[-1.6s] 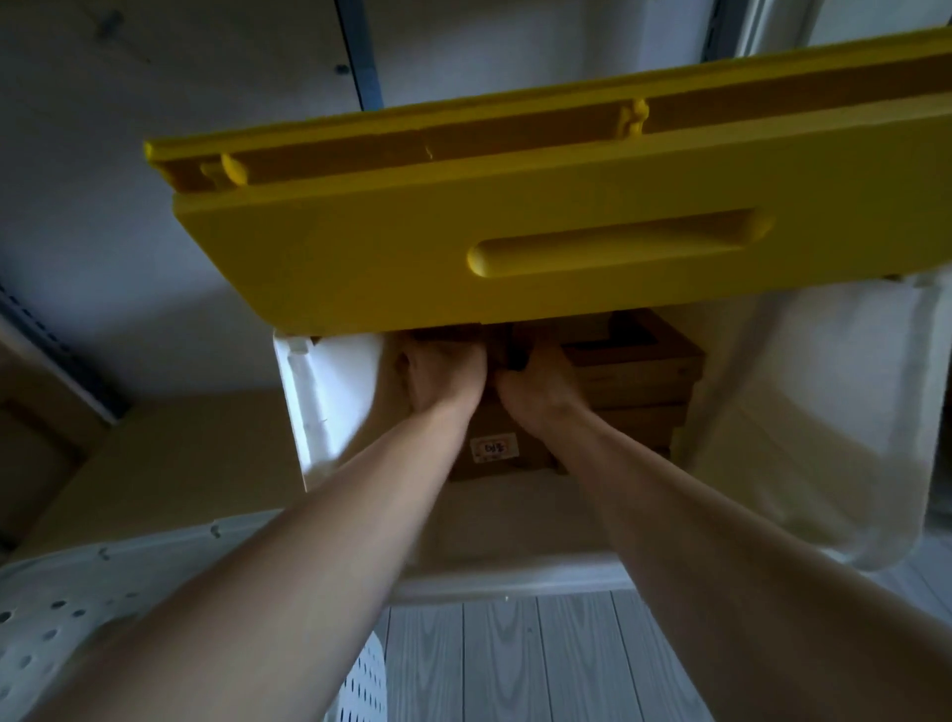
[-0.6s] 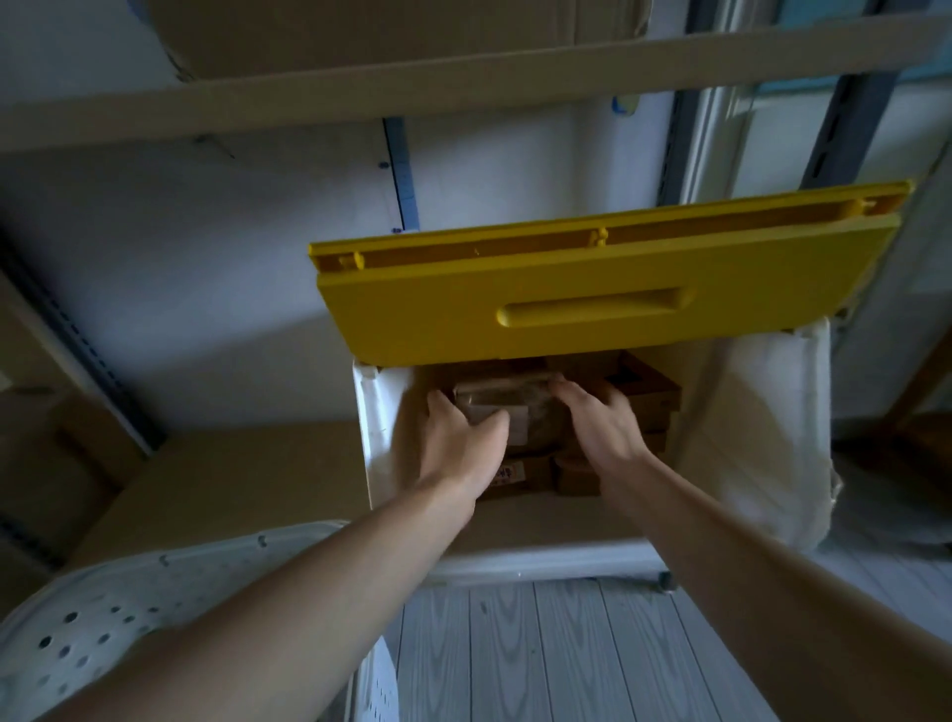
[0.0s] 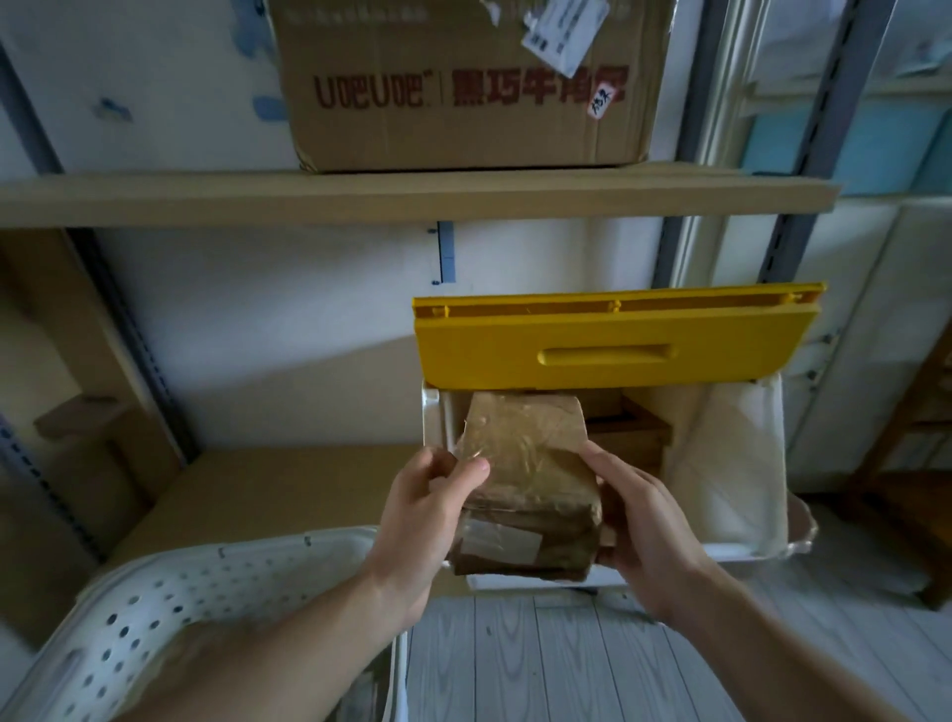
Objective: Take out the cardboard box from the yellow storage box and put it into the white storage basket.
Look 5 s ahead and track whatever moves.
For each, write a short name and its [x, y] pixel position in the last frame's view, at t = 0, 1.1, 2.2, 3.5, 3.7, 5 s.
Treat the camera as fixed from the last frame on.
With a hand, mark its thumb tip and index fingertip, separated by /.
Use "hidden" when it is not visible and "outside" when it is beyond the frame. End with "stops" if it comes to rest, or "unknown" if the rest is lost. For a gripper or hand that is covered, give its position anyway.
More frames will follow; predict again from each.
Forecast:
tape-wrapped cardboard box with white label: [525, 485] [243, 536] [218, 498] [241, 470] [242, 462] [229, 486]
left hand: [499, 451]/[485, 480] [222, 491]/[212, 465] [180, 478]/[148, 437] [165, 449]/[172, 435] [168, 465]/[174, 459] [205, 464]/[171, 430]
right hand: [580, 445]/[552, 462] [297, 463]/[273, 473] [238, 467]/[254, 442] [294, 437]/[305, 429] [316, 414]/[320, 419] [243, 479]/[260, 420]

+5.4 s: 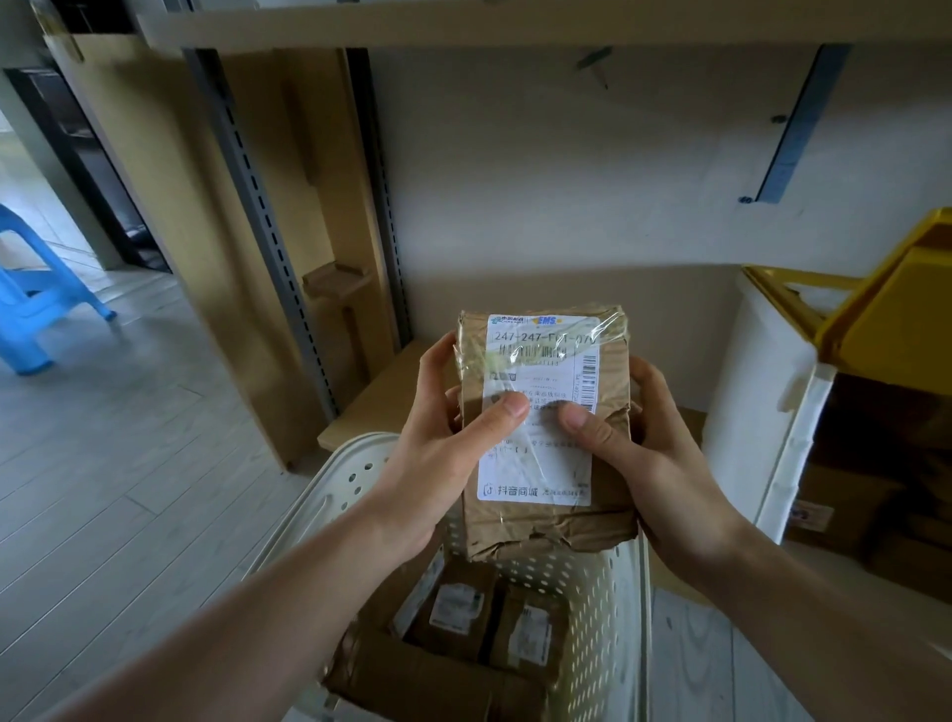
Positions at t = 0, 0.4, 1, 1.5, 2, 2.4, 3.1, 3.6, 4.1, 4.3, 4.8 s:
tape-wrapped cardboard box with white label: [544, 429] [536, 439] [497, 456] [490, 532] [478, 565] [463, 585] [457, 587] [452, 583] [459, 591] stops
left hand: [525, 407]/[482, 336] [516, 425]/[480, 354] [453, 407]/[451, 370] [464, 465]/[471, 493] [474, 498]/[464, 524] [428, 555]/[428, 541] [404, 572]/[426, 529] [404, 569]/[408, 567] [428, 519]/[448, 474] [484, 471]/[497, 422] [867, 535]/[853, 469]
right hand: [569, 423]/[591, 351] [558, 393]/[561, 367] [503, 438]/[514, 400] [486, 492]/[510, 510] [475, 528]/[503, 556] [470, 554]/[488, 589] [472, 559]/[483, 588] [451, 565]/[491, 568] [469, 557]/[500, 479] [523, 550]/[557, 446] [867, 562]/[939, 450]

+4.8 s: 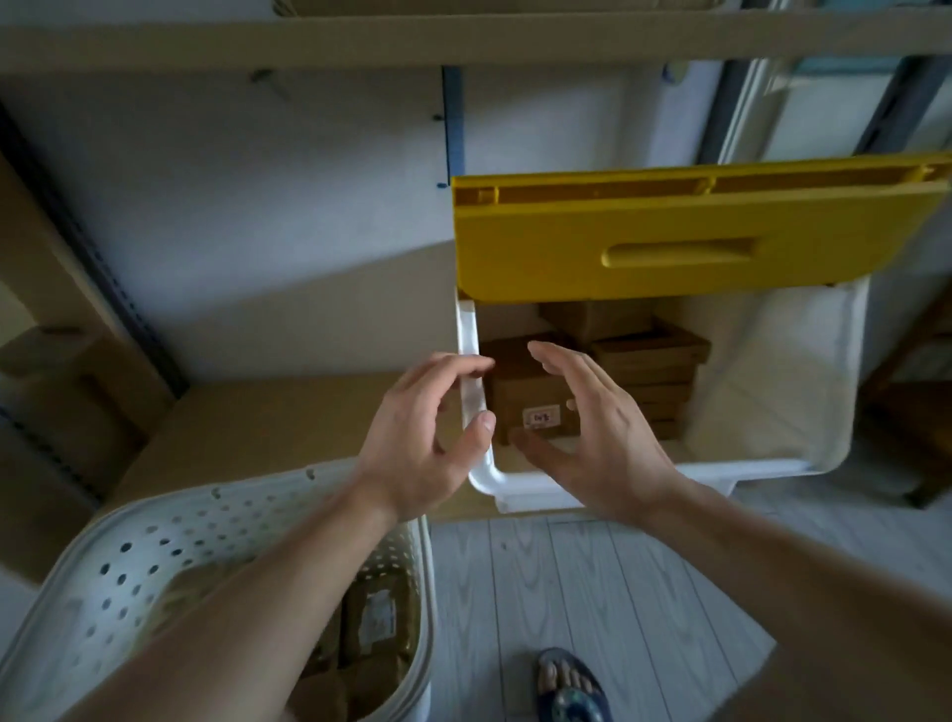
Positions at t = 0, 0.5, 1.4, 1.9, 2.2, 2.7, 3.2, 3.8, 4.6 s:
smooth cardboard box with shipping label and red-edged sticker: [598, 319] [598, 319] [598, 319] [598, 319] [598, 319] [598, 319] [600, 326] [626, 361] [564, 452]
left hand: [489, 411]/[490, 369] [559, 376]/[564, 350] [569, 370]/[571, 330] [608, 369]/[607, 321] [630, 361]/[626, 317] [614, 334]/[591, 300] [615, 329]/[610, 310] [589, 325]/[580, 344] [500, 513]/[504, 424]
right hand: [511, 429]/[533, 339] [575, 377]/[604, 310] [605, 366]/[650, 315] [642, 363]/[686, 307] [657, 365]/[702, 310] [642, 332]/[671, 303] [601, 304]/[615, 296] [674, 301]/[665, 318] [626, 351]/[547, 394]

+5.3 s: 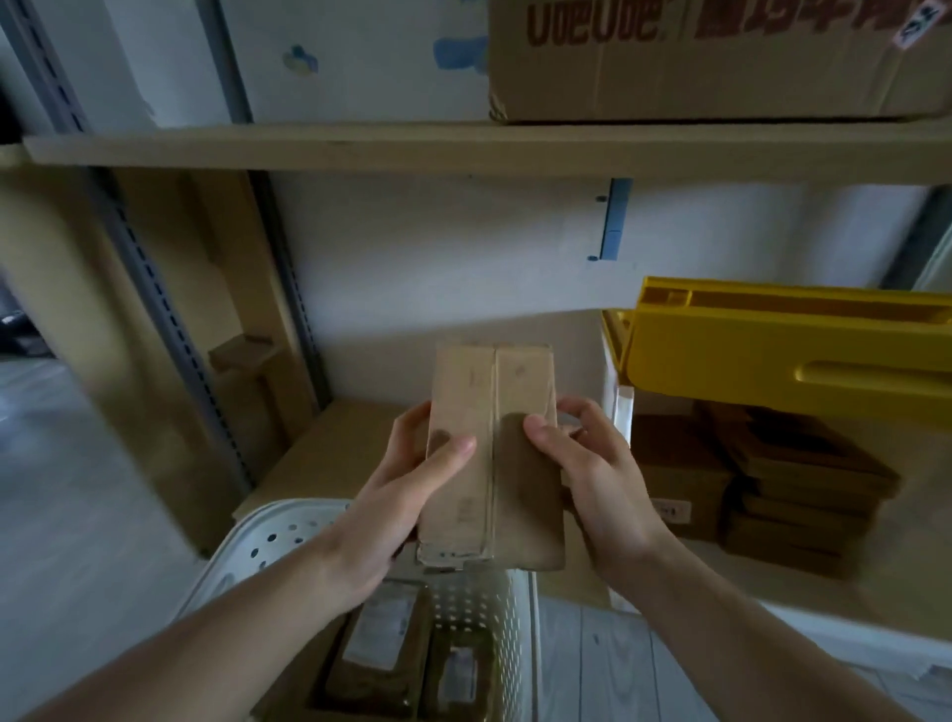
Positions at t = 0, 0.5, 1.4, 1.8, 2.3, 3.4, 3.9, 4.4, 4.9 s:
smooth cardboard box with shipping label and red-edged sticker: [492, 456] [406, 467] [378, 443] [359, 442] [328, 393] [397, 416] [409, 402] [395, 426] [376, 425]
left hand: [467, 439]/[462, 392] [379, 483]/[346, 411] [339, 447]/[300, 380] [303, 453]/[302, 393] [318, 443]/[233, 377] [363, 463]/[340, 424] [363, 462]/[358, 444] [354, 440]/[349, 395] [314, 432]/[324, 395]
right hand: [529, 420]/[530, 402] [440, 429]/[409, 417] [409, 411]/[415, 394] [387, 416]/[399, 384] [376, 438]/[409, 389] [438, 406]/[472, 371] [412, 411]/[452, 356] [438, 400]/[439, 372] [411, 420]/[438, 373]

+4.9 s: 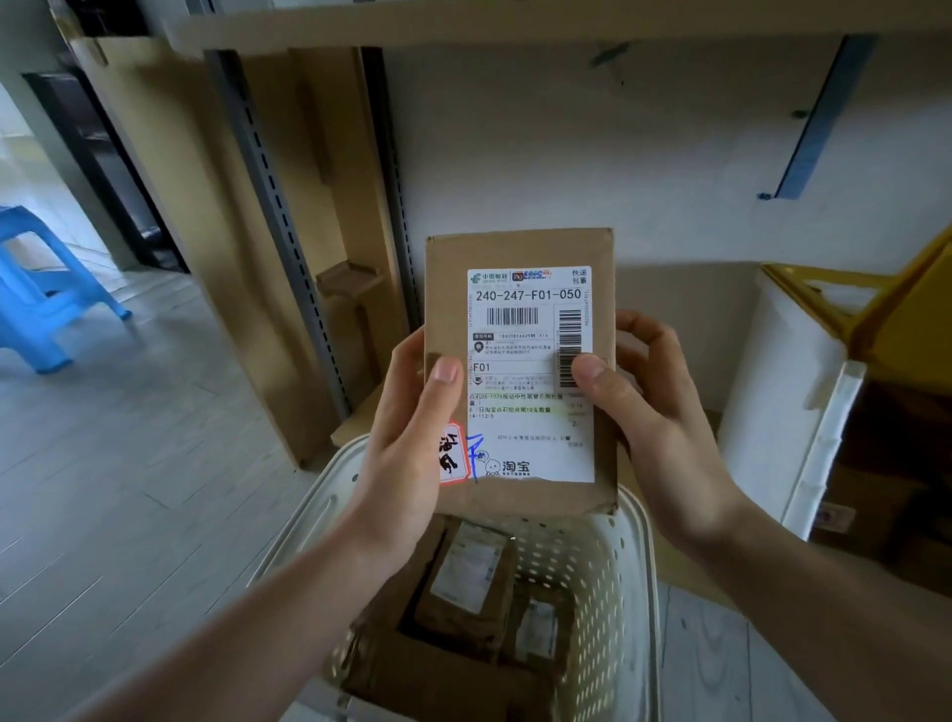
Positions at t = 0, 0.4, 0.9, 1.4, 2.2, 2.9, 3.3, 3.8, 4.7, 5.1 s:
smooth cardboard box with shipping label and red-edged sticker: [522, 371] [504, 390] [513, 377] [531, 365] [527, 453] [567, 607] [555, 619] [549, 616] [574, 637] [574, 637]
left hand: [459, 370]/[462, 329] [439, 374]/[452, 344] [457, 372]/[454, 333] [460, 375]/[464, 319] [466, 430]/[485, 413] [518, 533]/[539, 522] [546, 595]/[535, 550] [530, 626]/[522, 535] [572, 443]/[583, 395] [897, 504]/[925, 458]
right hand: [580, 370]/[597, 317] [561, 387]/[567, 332] [576, 356]/[571, 323] [636, 349]/[598, 313] [563, 435]/[587, 388] [546, 560]/[577, 499] [565, 600]/[560, 525] [524, 599]/[520, 541] [609, 532]/[601, 447] [887, 562]/[900, 447]

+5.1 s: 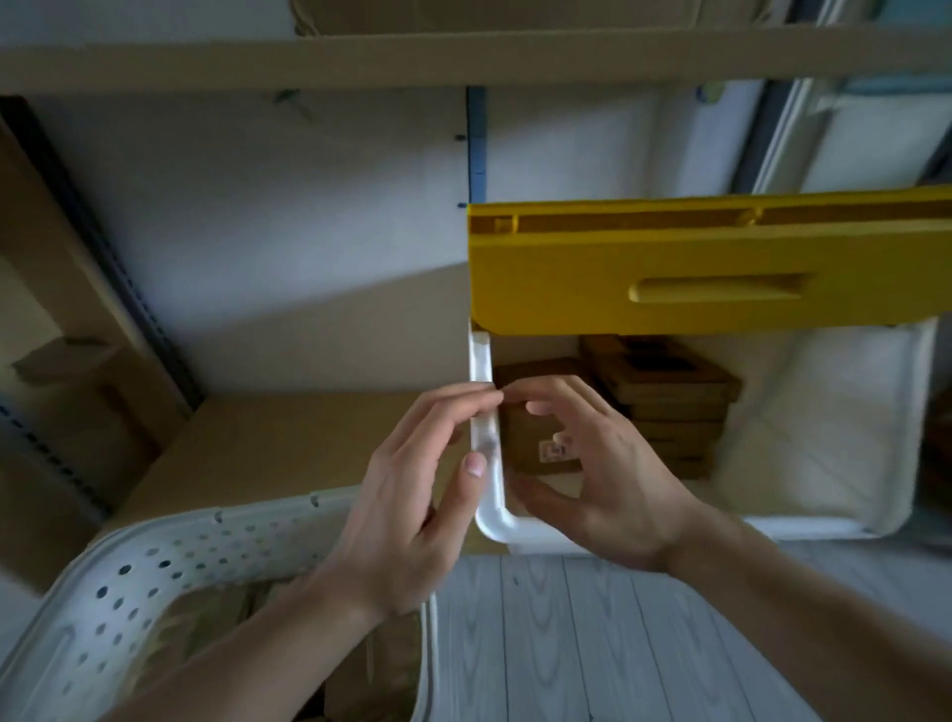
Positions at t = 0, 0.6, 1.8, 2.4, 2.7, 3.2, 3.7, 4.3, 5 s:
creased cardboard box with small sticker: [538, 424] [538, 424] [578, 415] [657, 437] [649, 465] [8, 500] [183, 409] [244, 455] [258, 428]
left hand: [481, 439]/[499, 397] [584, 410]/[565, 370] [554, 386]/[519, 403] [628, 418]/[572, 399] [572, 401]/[505, 371] outside [201, 390]/[71, 295] [64, 331]/[200, 365] [172, 415]/[136, 352]
right hand: [511, 481]/[503, 391] [613, 437]/[624, 372] [594, 423]/[600, 403] [670, 402]/[734, 377] [660, 372]/[791, 314] [311, 195]/[338, 307] [340, 249]/[249, 262] [334, 399]/[299, 400] [338, 362]/[287, 404]

